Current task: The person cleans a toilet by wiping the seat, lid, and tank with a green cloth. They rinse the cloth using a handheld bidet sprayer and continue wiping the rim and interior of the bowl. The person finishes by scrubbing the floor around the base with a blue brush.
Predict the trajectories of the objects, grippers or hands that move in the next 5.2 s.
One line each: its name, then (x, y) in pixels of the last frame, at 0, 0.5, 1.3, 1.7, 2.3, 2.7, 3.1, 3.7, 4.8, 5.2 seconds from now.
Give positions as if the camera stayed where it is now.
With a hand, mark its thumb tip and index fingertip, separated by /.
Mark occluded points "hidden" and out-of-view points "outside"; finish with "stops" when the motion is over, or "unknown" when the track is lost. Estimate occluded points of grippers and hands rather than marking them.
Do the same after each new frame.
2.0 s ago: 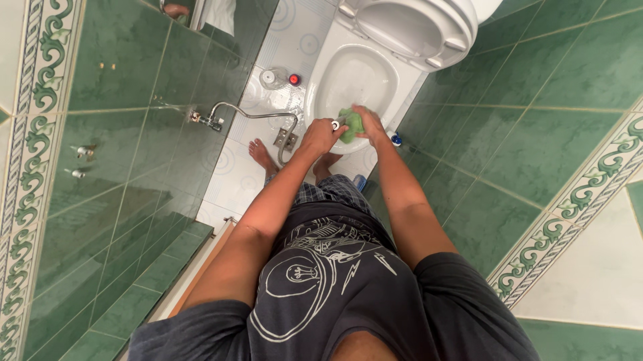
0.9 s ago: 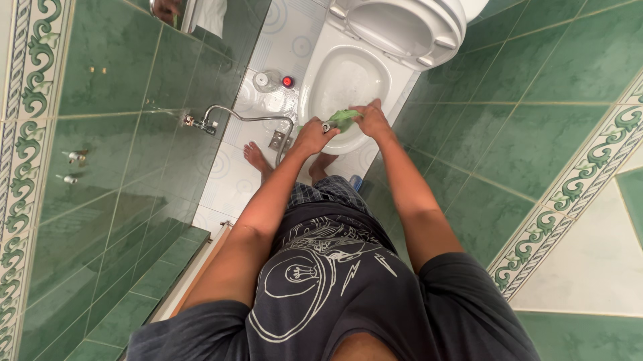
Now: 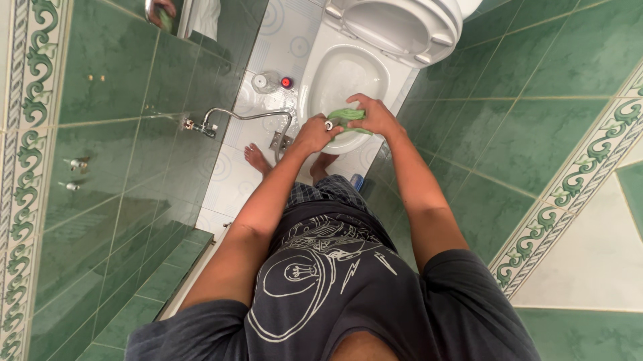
green cloth: (348, 117) (341, 111) (338, 117) (343, 119) (336, 117) (333, 120) (332, 115) (343, 89) (346, 82) (348, 72)
chrome bidet sprayer: (330, 124) (329, 125) (327, 127) (329, 128) (326, 127) (326, 125) (321, 122) (294, 27) outside outside
left hand: (342, 130)/(334, 128) (344, 130)/(335, 122) (342, 133)/(323, 134) (343, 132)/(328, 137) (339, 132)/(323, 138) (339, 129)/(325, 132) (335, 124)/(323, 122) (300, 37)/(297, 17) outside outside
right hand: (353, 126)/(351, 109) (352, 105)/(351, 96) (337, 113)/(339, 108) (338, 117)/(338, 109) (343, 124)/(337, 116) (339, 127)/(331, 120) (338, 123)/(331, 113) (345, 97)/(344, 89) (349, 91)/(350, 83) (353, 86)/(354, 79)

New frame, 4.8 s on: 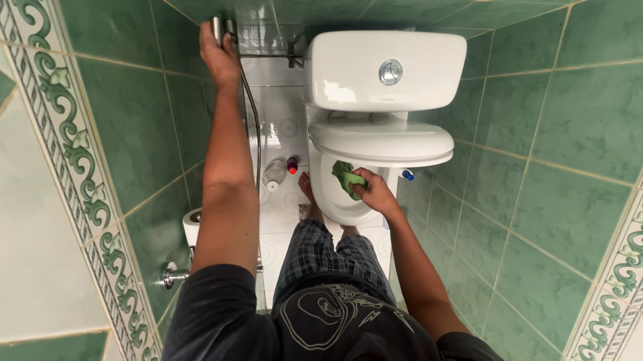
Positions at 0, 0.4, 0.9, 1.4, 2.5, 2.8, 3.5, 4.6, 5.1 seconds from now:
green cloth: (348, 178) (345, 168) (351, 169) (388, 173) (409, 219) (386, 227) (367, 222) (370, 188) (380, 183)
chrome bidet sprayer: (218, 31) (232, 18) hidden hidden hidden hidden hidden hidden (205, 36)
left hand: (223, 39)/(213, 23) (246, 28)/(221, 6) (341, 182)/(336, 155) (389, 189)/(388, 168) (440, 257)/(440, 258) (433, 233)/(428, 232) (415, 232)/(414, 230) (353, 169)/(355, 165) (218, 30)/(200, 18)
right hand: (353, 186)/(351, 177) (355, 181)/(354, 173) (367, 183)/(363, 173) (392, 169)/(382, 160) (390, 205)/(399, 214) (389, 245)/(387, 250) (364, 229)/(363, 229) (375, 170)/(358, 166) (400, 167)/(372, 169)

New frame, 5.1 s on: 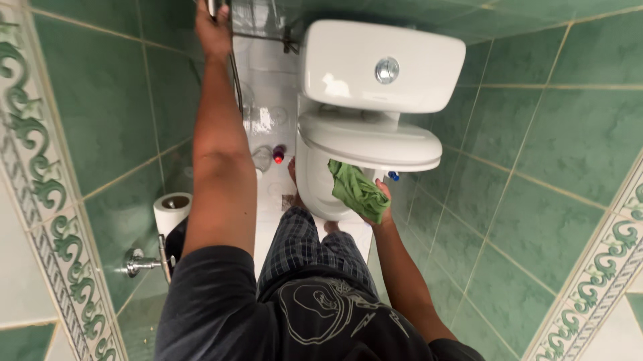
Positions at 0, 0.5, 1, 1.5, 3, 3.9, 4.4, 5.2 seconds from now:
green cloth: (359, 191) (359, 191) (353, 200) (352, 199) (347, 212) (340, 212) (343, 201) (336, 196)
chrome bidet sprayer: (213, 8) (210, 40) (329, 233) (338, 235) (338, 222) (332, 222) stops
left hand: (228, 5)/outside (228, 28)/(217, 25) (309, 250)/(313, 236) (333, 224)/(330, 245) (331, 207)/(328, 227) (326, 209)/(323, 231) stops
right hand: (380, 179)/(353, 175) (378, 185)/(355, 178) (372, 198)/(351, 189) (368, 196)/(354, 187) (354, 209)/(347, 190) (340, 208)/(339, 197) (344, 213)/(339, 196) (352, 200)/(342, 183)

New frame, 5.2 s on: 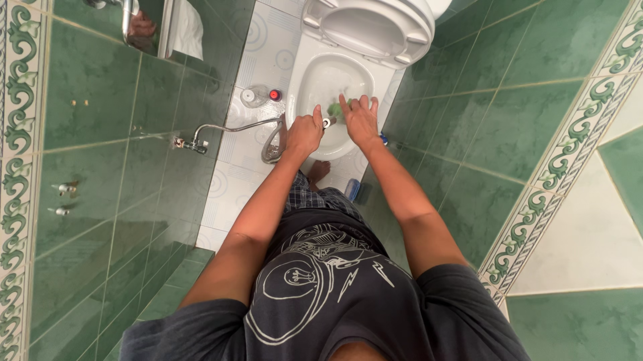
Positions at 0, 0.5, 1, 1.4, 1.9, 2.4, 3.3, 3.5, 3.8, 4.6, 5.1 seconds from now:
green cloth: (337, 110) (336, 117) (338, 108) (342, 129) (340, 101) (337, 110) (355, 68) (356, 69) (355, 74) (354, 58) (374, 96)
chrome bidet sprayer: (328, 122) (326, 119) (322, 117) (321, 116) (323, 116) (322, 107) outside outside outside outside hidden
left hand: (318, 105)/(321, 136) (317, 103)/(320, 133) (313, 101)/(319, 133) (313, 100)/(318, 131) (314, 98)/(318, 131) (319, 97)/(318, 121) outside outside outside outside (343, 101)/(346, 77)
right hand: (353, 116)/(343, 96) (343, 121)/(352, 114) (340, 111)/(342, 105) (336, 118)/(339, 104) (338, 116)/(335, 99) (341, 118)/(340, 87) (355, 73)/(358, 54) (357, 76)/(362, 57) (358, 84)/(362, 65) (358, 75)/(366, 67) (412, 85)/(416, 81)

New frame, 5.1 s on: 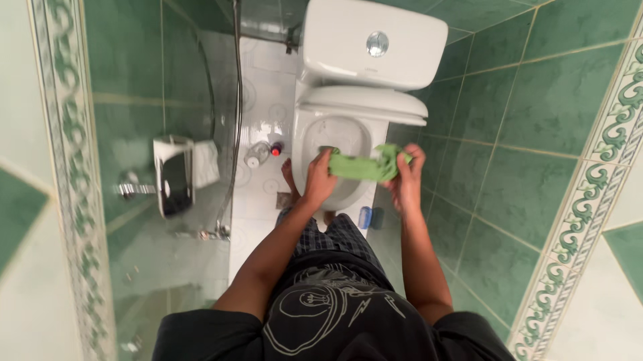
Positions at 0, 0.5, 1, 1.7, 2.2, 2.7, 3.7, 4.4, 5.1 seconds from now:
green cloth: (366, 164) (405, 187) (403, 219) (388, 219) (380, 219) (329, 206) (340, 97) (273, 110) (266, 166)
left hand: (336, 169)/(334, 147) (398, 207)/(393, 181) (388, 198)/(387, 197) (423, 231)/(420, 231) (407, 241)/(404, 241) (339, 212)/(330, 205) (310, 216)/(310, 211) (291, 257)/(292, 255) (287, 262)/(288, 259)
right hand: (402, 156)/(404, 148) (433, 173)/(425, 160) (452, 210)/(429, 220) (383, 235)/(380, 241) (370, 205)/(370, 217) (352, 179)/(352, 174) (347, 115)/(348, 104) (281, 130)/(268, 115) (281, 173)/(275, 164)

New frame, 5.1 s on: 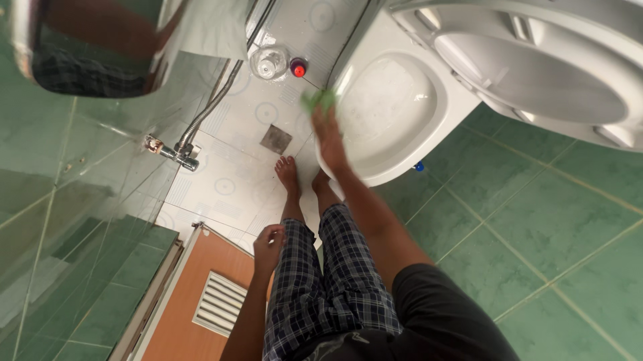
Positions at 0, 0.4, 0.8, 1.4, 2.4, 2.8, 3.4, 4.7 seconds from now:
green cloth: (318, 101) (398, 186) (386, 45) (425, 89) (460, 137) (445, 182) (460, 164) hidden
white toilet seat: (517, 72) (517, 72) (517, 72) (517, 72) (515, 133) (500, 135) (474, 131) (427, 162)
left hand: (281, 230)/(284, 227) (280, 232)/(283, 230) (286, 229)/(290, 227) (287, 234)/(290, 233) (487, 168)/(508, 161) (468, 143)/(487, 122) (461, 142)/(473, 119) (354, 167)/(360, 141)
right hand: (333, 124)/(332, 105) (400, 200)/(401, 187) (386, 83)/(380, 58) (432, 112)/(430, 90) (447, 161)/(456, 138) (423, 192)/(438, 179) (453, 182)/(466, 164) (289, 199)/(289, 187)

